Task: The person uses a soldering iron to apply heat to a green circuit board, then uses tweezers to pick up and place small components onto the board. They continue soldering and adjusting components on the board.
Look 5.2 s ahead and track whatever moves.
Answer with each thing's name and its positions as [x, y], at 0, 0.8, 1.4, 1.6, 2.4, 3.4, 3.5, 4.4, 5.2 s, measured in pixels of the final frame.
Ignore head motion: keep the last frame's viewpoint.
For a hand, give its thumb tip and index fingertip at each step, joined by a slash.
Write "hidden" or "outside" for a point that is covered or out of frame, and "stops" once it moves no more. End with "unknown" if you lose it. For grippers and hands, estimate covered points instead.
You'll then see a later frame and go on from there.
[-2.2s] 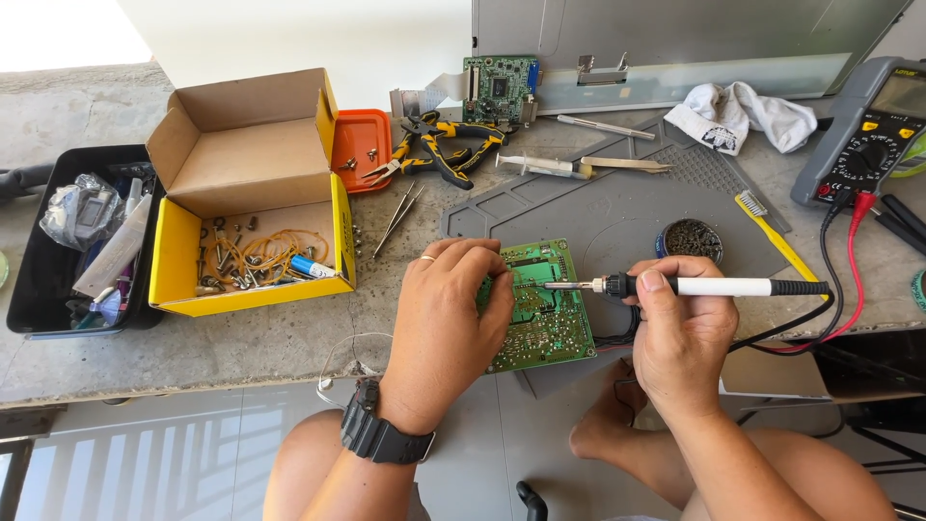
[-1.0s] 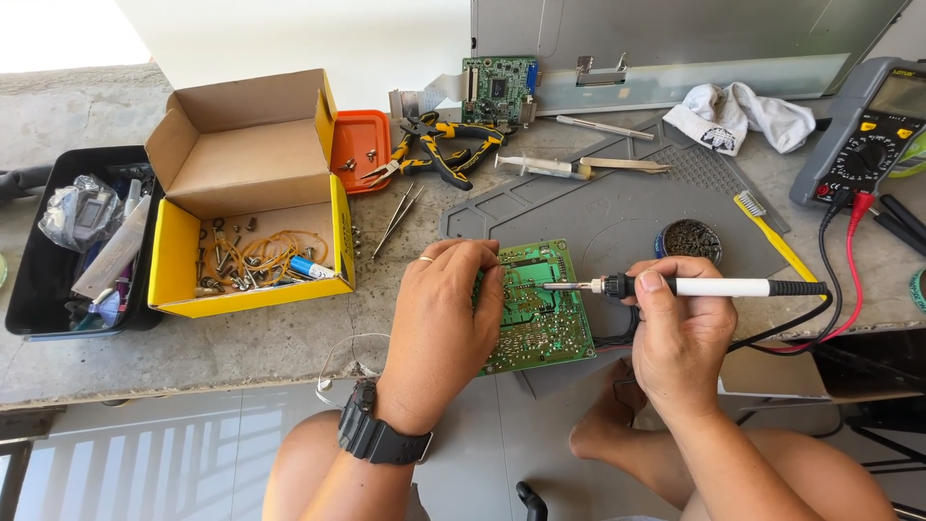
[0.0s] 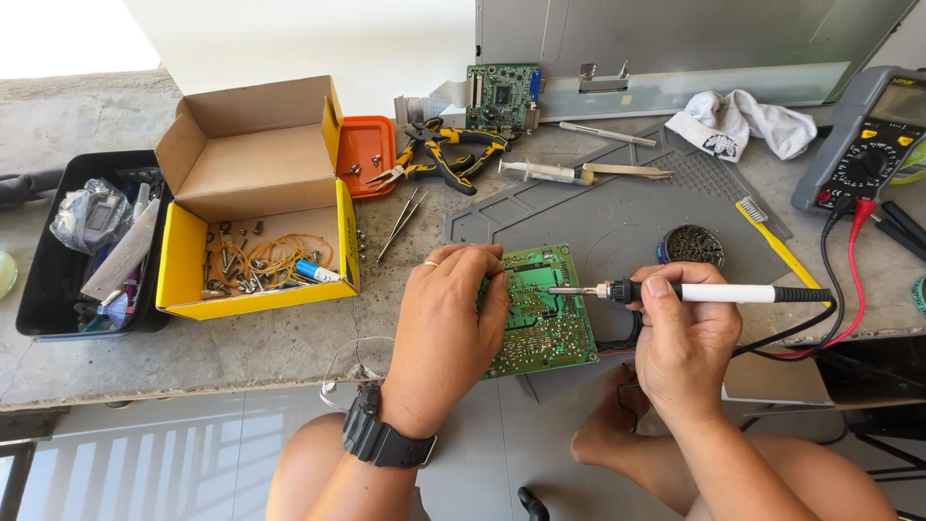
left hand: [501, 273]/[501, 280] [516, 289]/[518, 289] [515, 289]/[516, 288] [516, 290]/[517, 288] [513, 282]/[513, 282] stops

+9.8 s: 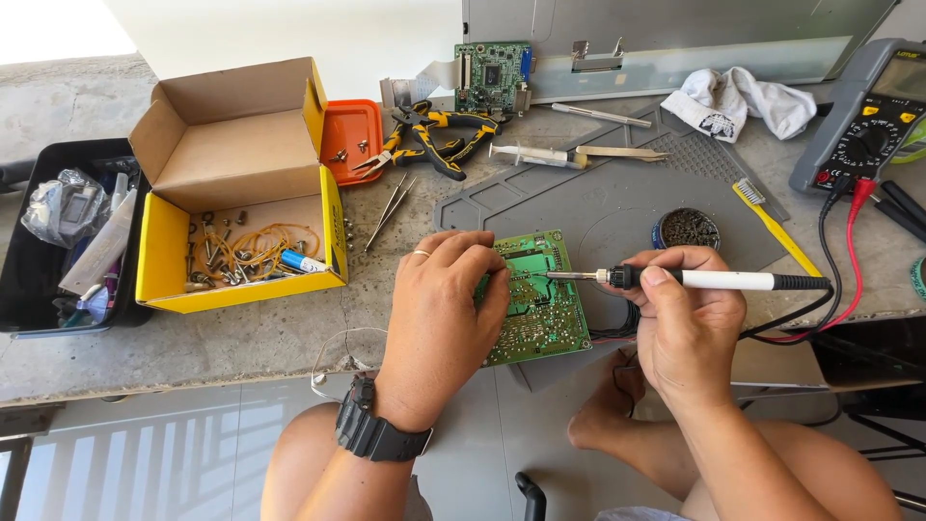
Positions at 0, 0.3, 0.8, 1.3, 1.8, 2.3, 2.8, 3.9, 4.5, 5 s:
white and black soldering iron: [693, 279] [689, 278] [692, 279] [690, 279] [697, 277] [692, 279] [691, 278] outside outside [905, 277]
right hand: [652, 267]/[660, 267] [647, 265]/[655, 265] [652, 268]/[659, 265] [651, 267]/[658, 264] [659, 266]/[666, 265] [652, 266]/[660, 266] [652, 267]/[659, 267] [909, 248]/[922, 254] [925, 250]/outside [866, 252]/[871, 254]

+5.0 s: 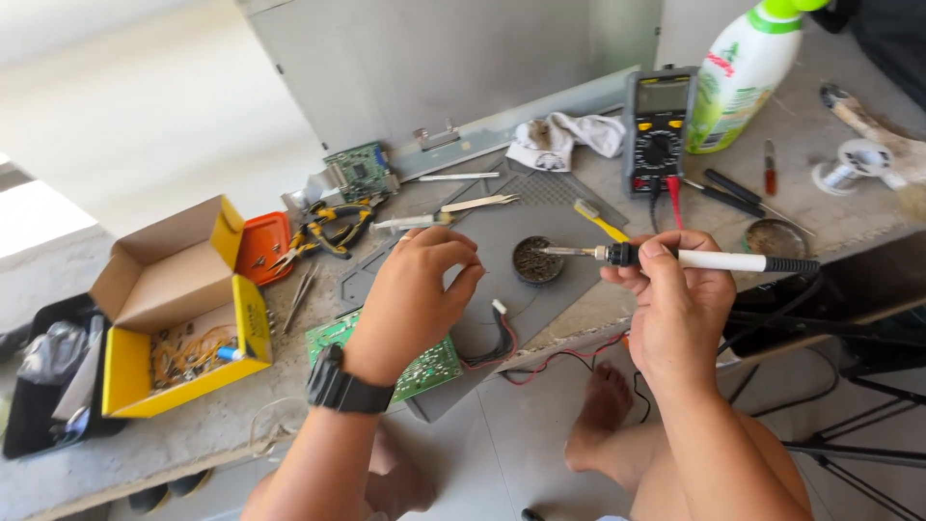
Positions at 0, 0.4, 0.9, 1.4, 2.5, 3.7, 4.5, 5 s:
white and black soldering iron: [683, 259] [559, 294] [540, 295] [537, 294] stops
left hand: [476, 270]/[478, 271] [372, 328]/[371, 328] [385, 331]/[387, 333] [385, 330]/[387, 332] [386, 330]/[388, 333] [376, 324]/[376, 329] stops
right hand: [648, 246]/[656, 246] [527, 286]/[536, 288] [509, 289]/[516, 292] [506, 289]/[513, 292] stops

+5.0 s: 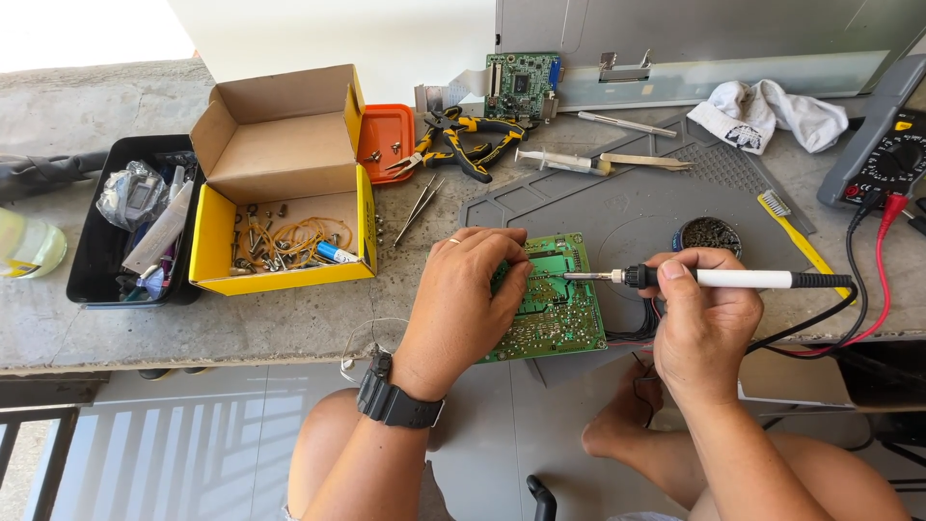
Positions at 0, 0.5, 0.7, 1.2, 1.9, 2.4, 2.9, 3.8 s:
white and black soldering iron: [708, 278] [707, 277] [707, 277] [713, 275] [774, 252] [827, 259] [922, 266] [857, 266]
left hand: [525, 268]/[521, 273] [525, 267]/[520, 273] [525, 268]/[520, 273] [524, 268]/[520, 273] [491, 255]/[488, 258] [478, 259]/[478, 263] stops
right hand: [672, 265]/[671, 268] [671, 265]/[671, 267] [671, 265]/[671, 267] [678, 263]/[676, 267] [813, 241]/[824, 235] [770, 237]/[782, 223] [923, 242]/[909, 253] [809, 246]/[820, 251]

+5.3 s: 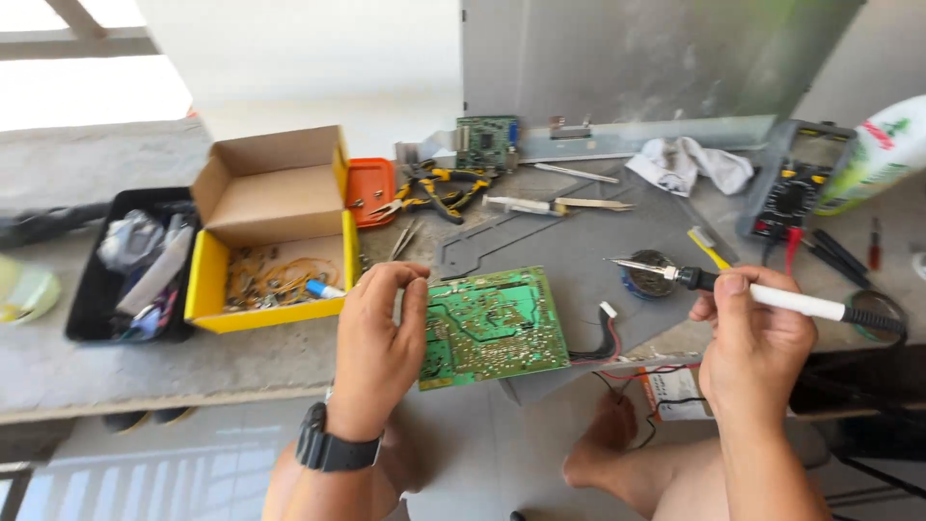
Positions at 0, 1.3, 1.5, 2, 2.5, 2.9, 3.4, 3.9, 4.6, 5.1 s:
white and black soldering iron: [755, 292] [660, 287] [638, 286] [566, 290] [528, 296] [524, 309] [529, 307] [555, 278] [569, 269] [564, 274]
metal tweezers: [402, 240] [395, 204] [391, 204] [405, 231] [416, 236] [418, 235] [418, 234] [427, 233] stops
left hand: [418, 281]/[422, 287] [384, 237]/[396, 253] [382, 235]/[392, 248] [403, 253]/[394, 239] [409, 247]/[406, 239] [412, 245]/[408, 232] [412, 244]/[409, 234] [422, 244]/[419, 231] stops
right hand: [735, 275]/[732, 280] [625, 275]/[629, 269] [601, 276]/[608, 264] [539, 280]/[538, 262] [500, 285]/[503, 272] [493, 302]/[491, 293] [495, 301]/[493, 293] [534, 271]/[535, 258] [559, 252]/[552, 253] [550, 258]/[546, 254]

